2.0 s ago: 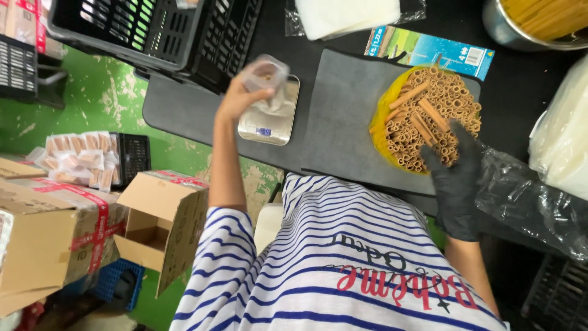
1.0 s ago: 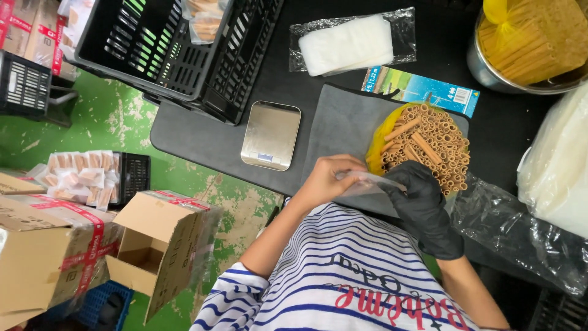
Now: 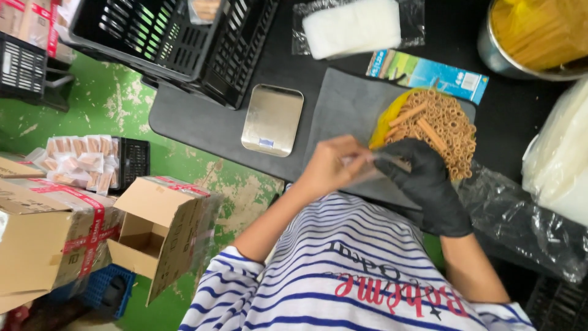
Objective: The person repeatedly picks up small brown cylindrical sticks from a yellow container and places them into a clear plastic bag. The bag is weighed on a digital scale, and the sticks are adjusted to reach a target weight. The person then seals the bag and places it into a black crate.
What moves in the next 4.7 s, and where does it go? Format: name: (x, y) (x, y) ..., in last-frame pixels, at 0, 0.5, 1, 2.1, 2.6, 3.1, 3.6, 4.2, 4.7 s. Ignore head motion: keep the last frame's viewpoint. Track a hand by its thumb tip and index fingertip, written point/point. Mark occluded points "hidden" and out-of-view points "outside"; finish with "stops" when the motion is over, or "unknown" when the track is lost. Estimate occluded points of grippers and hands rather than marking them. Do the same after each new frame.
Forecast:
clear plastic pouch of cinnamon sticks: (369, 167) (378, 153) (370, 173) (377, 172) (380, 167) (376, 179) (376, 177) (374, 178) (387, 176)
left hand: (368, 157)/(371, 156) (388, 160)/(371, 149) (381, 182)/(379, 158) (388, 195)/(387, 152) (383, 196)/(382, 159) (382, 200)/(386, 163) (382, 176)/(382, 174) (382, 164)/(388, 160) (377, 168)/(390, 166)
right hand: (380, 164)/(385, 151) (394, 146)/(407, 135) (380, 162)/(389, 139) (422, 157)/(432, 134) (411, 171)/(413, 139) (391, 190)/(376, 137) (402, 163)/(404, 153) (391, 162)/(395, 157) (389, 168)/(390, 161)

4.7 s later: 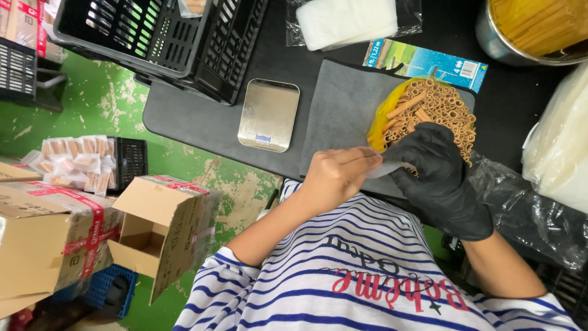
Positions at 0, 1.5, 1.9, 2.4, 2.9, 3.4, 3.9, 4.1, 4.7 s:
clear plastic pouch of cinnamon sticks: (384, 169) outside stops
clear plastic pouch: hidden hidden hidden (392, 11) (401, 115) (402, 121) (347, 136) (352, 128) (337, 110)
left hand: (372, 163)/(385, 160) outside (325, 43)/(313, 36) (353, 11)/(361, 5) (349, 158)/(367, 138) (352, 152)/(355, 151) (376, 153)/(374, 155) (373, 145)/(368, 153) (361, 136)/(349, 139)
right hand: (384, 162)/(386, 155) (423, 161)/(426, 147) (448, 166)/(449, 154) (420, 117)/(425, 96) (397, 108)/(419, 115) (408, 119)/(399, 116) (358, 170)/(360, 150) (370, 147)/(367, 144) (369, 134)/(382, 136)

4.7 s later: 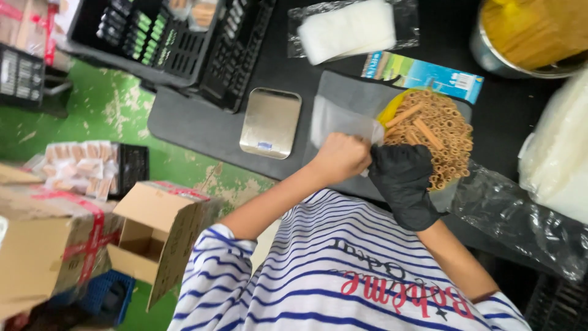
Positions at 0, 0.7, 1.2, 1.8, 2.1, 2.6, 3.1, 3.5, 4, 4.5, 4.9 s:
clear plastic pouch: (345, 129) (337, 145) (359, 141) (372, 141) (385, 138) (385, 139) (367, 152) (360, 152) (356, 137) (366, 137) (359, 132)
cinnamon stick: (428, 134) (428, 134) (428, 134) (428, 134) (428, 134) (428, 134) (428, 134) (428, 134) (428, 134) (439, 128) (409, 147)
left hand: (369, 154)/(357, 156) (363, 176)/(360, 173) (371, 157)/(363, 152) (329, 125)/(326, 115) (343, 118)/(339, 106) (345, 121)/(342, 125) (327, 136)/(324, 127) (371, 181)/(388, 139) (366, 159)/(371, 123) (375, 161)/(373, 117) (370, 152)/(370, 115)
right hand: (377, 153)/(389, 155) (369, 162)/(376, 160) (383, 163)/(388, 165) (383, 161)/(392, 156) (387, 176)/(398, 171) (379, 172)/(392, 164) (382, 171)/(392, 161) (427, 158)/(434, 150) (438, 164)/(446, 145) (447, 141)/(450, 132) (424, 160)/(434, 149)

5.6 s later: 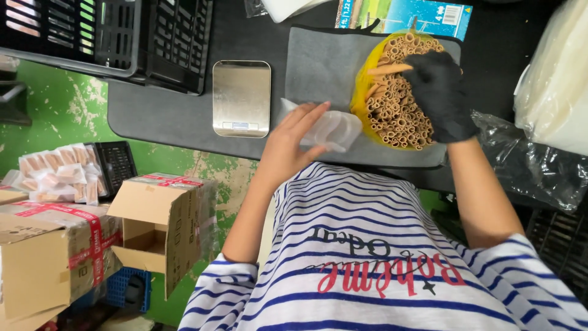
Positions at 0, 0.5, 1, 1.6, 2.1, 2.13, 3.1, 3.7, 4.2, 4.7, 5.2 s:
clear plastic pouch: (322, 126) (319, 133) (321, 129) (317, 132) (326, 124) (329, 124) (318, 116) (324, 128) (318, 127) (309, 126) (310, 145)
cinnamon stick: (390, 69) (346, 130) hidden hidden hidden hidden hidden hidden hidden hidden hidden
small bunch of cinnamon sticks: hidden hidden hidden hidden (417, 86) (416, 86) (373, 121) hidden hidden hidden hidden
thin cinnamon stick: hidden hidden hidden hidden hidden hidden hidden hidden (386, 104) (375, 131) hidden
left hand: (327, 151)/(326, 104) (333, 157)/(339, 104) (332, 154)/(311, 101) (330, 158)/(306, 104) (337, 150)/(317, 93) (338, 149)/(320, 93) (335, 148)/(352, 96) (347, 155)/(375, 115) (335, 147)/(309, 101) (328, 142)/(317, 106) (335, 150)/(349, 126)
right hand: (406, 72)/(406, 59) (366, 135)/(366, 119) (377, 112)/(372, 91) (366, 98)/(357, 93) (434, 85)/(436, 78) (435, 85)/(437, 79) (379, 129)/(387, 111) (364, 141)/(360, 134) (401, 116)/(401, 98) (393, 135)/(401, 121) (341, 146)/(343, 116)

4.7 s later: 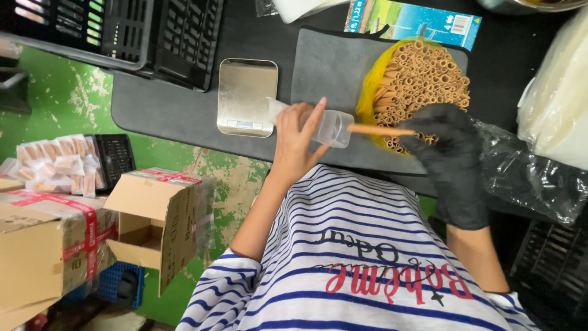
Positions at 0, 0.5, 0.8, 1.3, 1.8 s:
clear plastic pouch: (314, 123) (313, 143) (315, 147) (247, 100) (234, 100)
left hand: (332, 140)/(323, 103) (339, 149)/(355, 125) (338, 158)/(344, 128) (280, 105)/(205, 79) (251, 115)/(175, 120)
right hand: (399, 135)/(408, 121) (345, 145)/(348, 116) (344, 152)/(342, 134) (427, 123)/(430, 115) (429, 135)/(432, 127)

